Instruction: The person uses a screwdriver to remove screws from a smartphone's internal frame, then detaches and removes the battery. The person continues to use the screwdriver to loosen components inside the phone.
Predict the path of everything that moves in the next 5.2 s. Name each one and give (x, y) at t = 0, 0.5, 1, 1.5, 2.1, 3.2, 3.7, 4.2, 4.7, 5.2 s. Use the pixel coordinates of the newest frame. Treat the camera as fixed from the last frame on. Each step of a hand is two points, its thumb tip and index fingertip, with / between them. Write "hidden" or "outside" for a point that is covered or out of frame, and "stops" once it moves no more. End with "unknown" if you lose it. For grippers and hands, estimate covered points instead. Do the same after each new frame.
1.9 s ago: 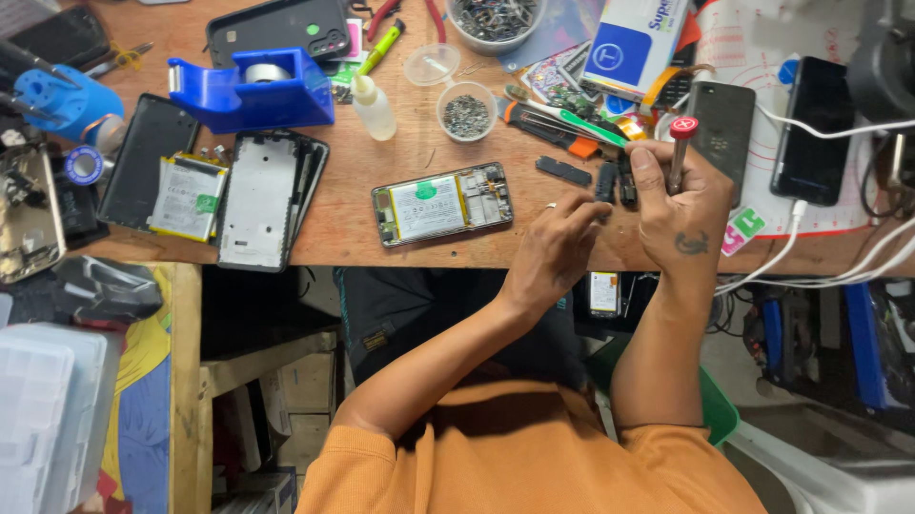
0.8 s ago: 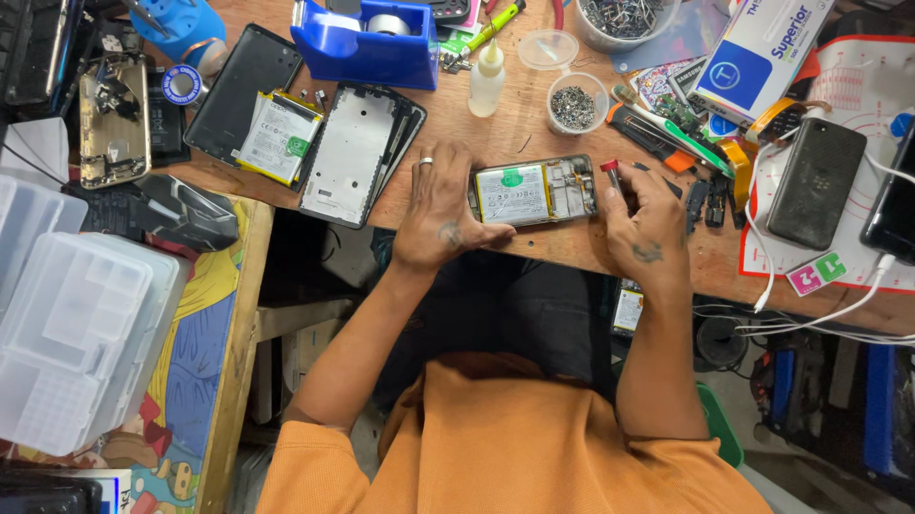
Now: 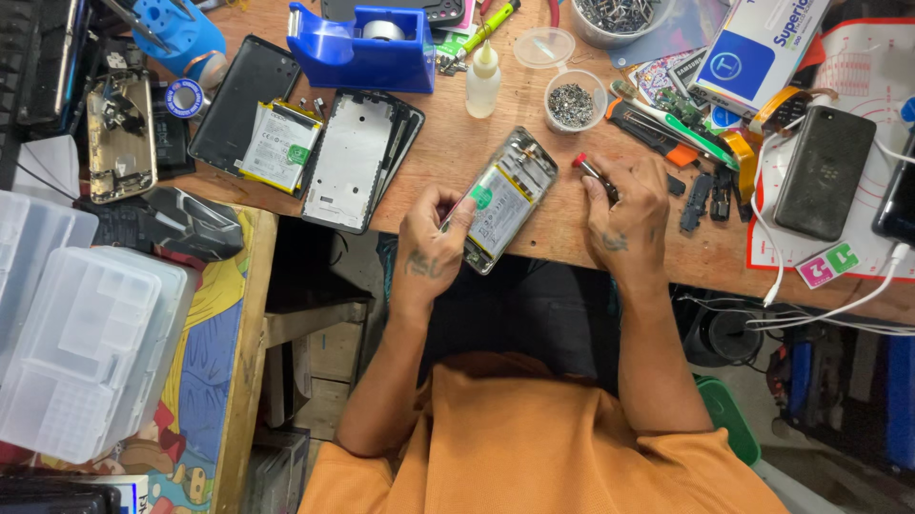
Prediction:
opened smartphone frame: (505, 200) (518, 189) (501, 199) (508, 200) (510, 202) (488, 180) (488, 188) (491, 192) (496, 198) (497, 202)
phone battery with green tab: (496, 211) (523, 206) (509, 216) (514, 217) (515, 221) (497, 197) (497, 203) (499, 205) (498, 209) (501, 222)
red-capped screwdriver: (600, 180) (629, 166) stops
left hand: (472, 200)/(468, 207) (498, 223)/(503, 214) (452, 185)/(525, 160) (459, 187)/(517, 168) (459, 183)/(528, 170) (454, 193)/(503, 159) (449, 189)/(507, 160) (445, 182)/(512, 160) (453, 181)/(519, 167) (482, 197)/(532, 165)
right hand: (587, 178)/(596, 154) (547, 218)/(547, 172) (512, 227)/(528, 183) (507, 229)/(528, 178) (513, 228)/(521, 181) (508, 225)/(516, 218) (510, 233)/(506, 229) (499, 227)/(516, 211) (489, 242)/(511, 214) (506, 231)/(519, 201)

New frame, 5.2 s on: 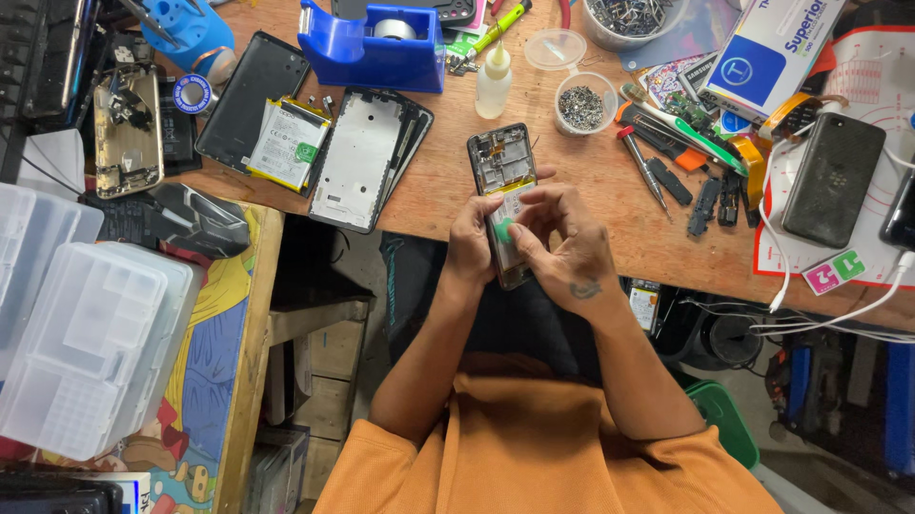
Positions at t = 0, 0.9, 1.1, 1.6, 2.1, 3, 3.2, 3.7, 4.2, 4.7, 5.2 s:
opened smartphone frame: (506, 204) (547, 191) (540, 199) (531, 232) (531, 235) (497, 227) (492, 227) (497, 224) (494, 231) (497, 233) (505, 233)
phone battery with green tab: (509, 224) (542, 208) (530, 217) (521, 246) (521, 241) (494, 217) (488, 214) (496, 216) (496, 218) (499, 222) (507, 224)
left hand: (493, 199)/(543, 168) (503, 209)/(510, 178) (490, 203)/(504, 177) (502, 205)/(513, 193) (506, 203)/(516, 181) (484, 212)/(524, 157) (478, 208)/(513, 143) (486, 177)/(511, 146) (488, 167)/(526, 149) (482, 171)/(525, 147) (506, 177)/(538, 148)
right hand: (516, 233)/(530, 203) (540, 220)/(568, 183) (550, 204)/(626, 148) (526, 214)/(524, 207) (534, 195)/(537, 188) (534, 218)/(529, 201) (533, 217)/(531, 209) (505, 227)/(531, 207) (522, 206)/(541, 219) (536, 207)/(546, 224) (528, 221)/(528, 214)

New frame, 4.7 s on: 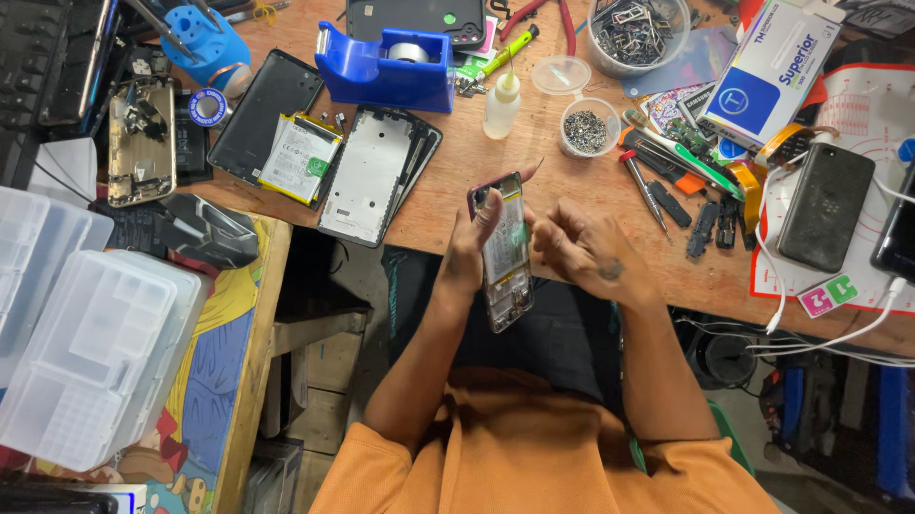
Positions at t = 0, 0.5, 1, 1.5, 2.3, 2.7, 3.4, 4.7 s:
phone battery with green tab: (505, 240) (512, 242) (511, 249) (507, 245) (515, 248) (515, 250) (516, 244) (555, 245)
left hand: (491, 192)/(530, 167) (514, 198)/(543, 169) (499, 197)/(554, 185) (502, 207)/(539, 182) (514, 212)/(554, 196) (508, 216)/(544, 206) (512, 215)/(537, 187) (545, 205)/(524, 182)
right hand: (540, 226)/(550, 242) (533, 239)/(532, 232) (544, 246)/(555, 272) (525, 249)/(554, 251) (534, 241)/(560, 258) (535, 245)/(569, 257) (547, 233)/(549, 234) (528, 246)/(534, 228)

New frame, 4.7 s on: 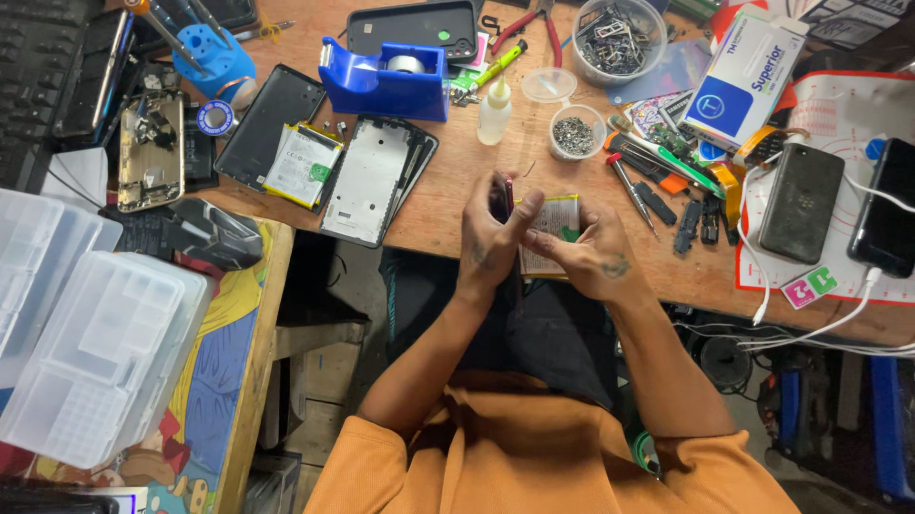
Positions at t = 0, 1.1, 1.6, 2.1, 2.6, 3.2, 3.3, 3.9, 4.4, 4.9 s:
opened smartphone frame: (512, 243) (521, 231) (484, 220) (422, 219) (308, 247) (315, 251) (395, 231) (536, 228) (539, 228) (526, 219)
phone battery with green tab: (550, 236) (561, 206) (568, 198) (524, 208) (354, 160) (307, 153) stops
left hand: (539, 194)/(519, 176) (580, 241)/(500, 174) (444, 167)/(476, 126) (341, 198)/(389, 143) (209, 268)/(229, 192) (234, 270)/(234, 202) (325, 243)/(328, 180) (519, 227)/(504, 216) (520, 216)/(510, 222) (505, 204)/(499, 207)
right hand: (524, 236)/(530, 219) (548, 200)/(573, 176) (562, 199)/(567, 168) (529, 207)/(543, 156) (353, 166)/(368, 117) (387, 169)/(386, 144) (475, 197)/(474, 162) (561, 184)/(572, 157) (576, 180)/(574, 165) (546, 216)/(559, 211)

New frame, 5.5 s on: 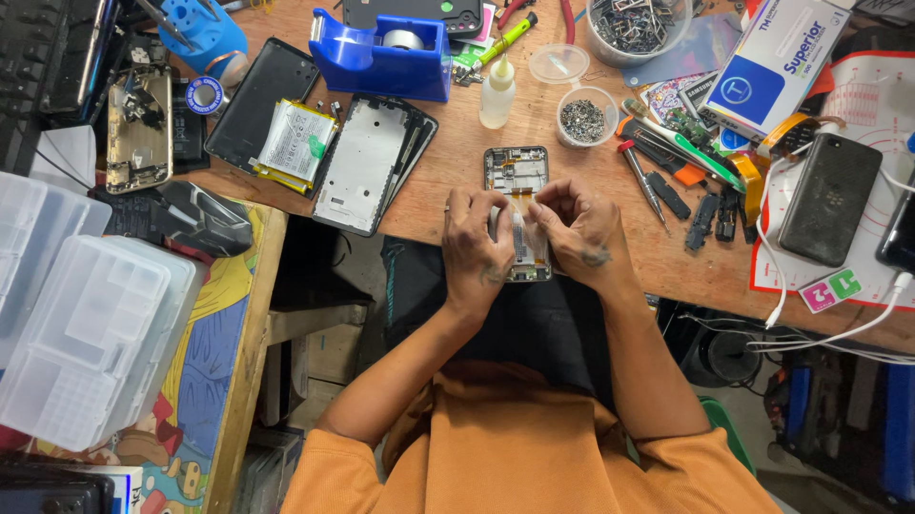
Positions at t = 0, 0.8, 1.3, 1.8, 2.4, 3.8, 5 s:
orange flex cable: hidden hidden (526, 222) (529, 223) (531, 225) (547, 218) (552, 224)
left hand: (504, 209)/(499, 201) (515, 229)/(503, 234) (493, 228)/(486, 224) (495, 230)/(488, 227) (494, 234)/(487, 233) (501, 229)/(515, 204) (517, 234)/(516, 206)
right hand: (534, 207)/(540, 200) (530, 208)/(536, 196) (535, 206)/(537, 184) (532, 189)/(530, 190) (533, 193)/(535, 193) (546, 228)/(535, 205) (533, 226)/(534, 225)

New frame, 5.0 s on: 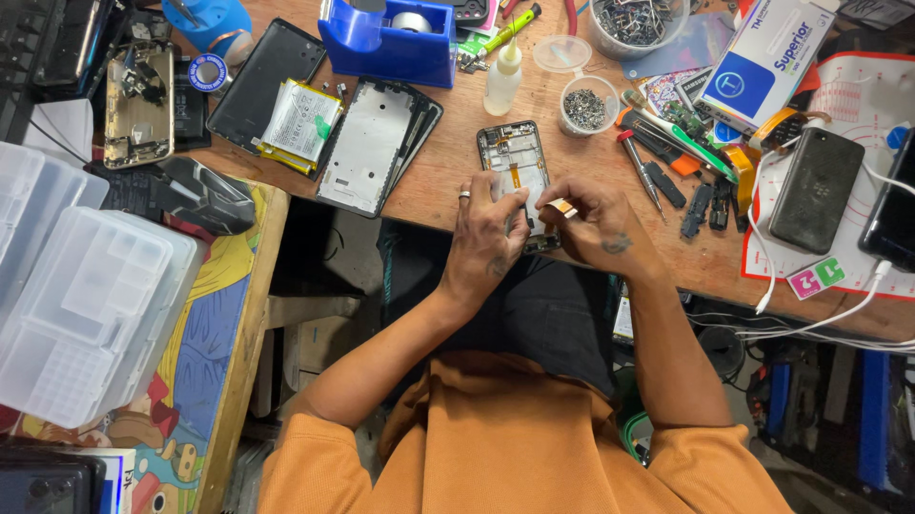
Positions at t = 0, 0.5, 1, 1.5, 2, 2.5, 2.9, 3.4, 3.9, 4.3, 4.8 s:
red-capped screwdriver: (642, 173) (642, 173) (642, 173) (642, 173) (642, 173) (642, 173) (642, 173) (642, 173) (643, 165) (599, 156) (586, 160)
orange flex cable: (560, 208) (590, 199) (726, 151) hidden hidden hidden hidden hidden hidden hidden hidden
left hand: (524, 219)/(524, 191) (521, 218)/(525, 191) (506, 210)/(515, 177) (517, 205)/(516, 196) (512, 206)/(513, 188) (512, 206)/(510, 180) (520, 214)/(522, 200) stops
right hand: (541, 210)/(543, 209) (569, 204)/(566, 196) (719, 163)/(730, 155) (604, 216)/(608, 207) (550, 248)/(552, 233) (546, 260)/(552, 227) (582, 238)/(588, 216) (625, 200)/(630, 192) (661, 188)/(672, 174) (610, 195)/(612, 182) (654, 138)/(663, 128)

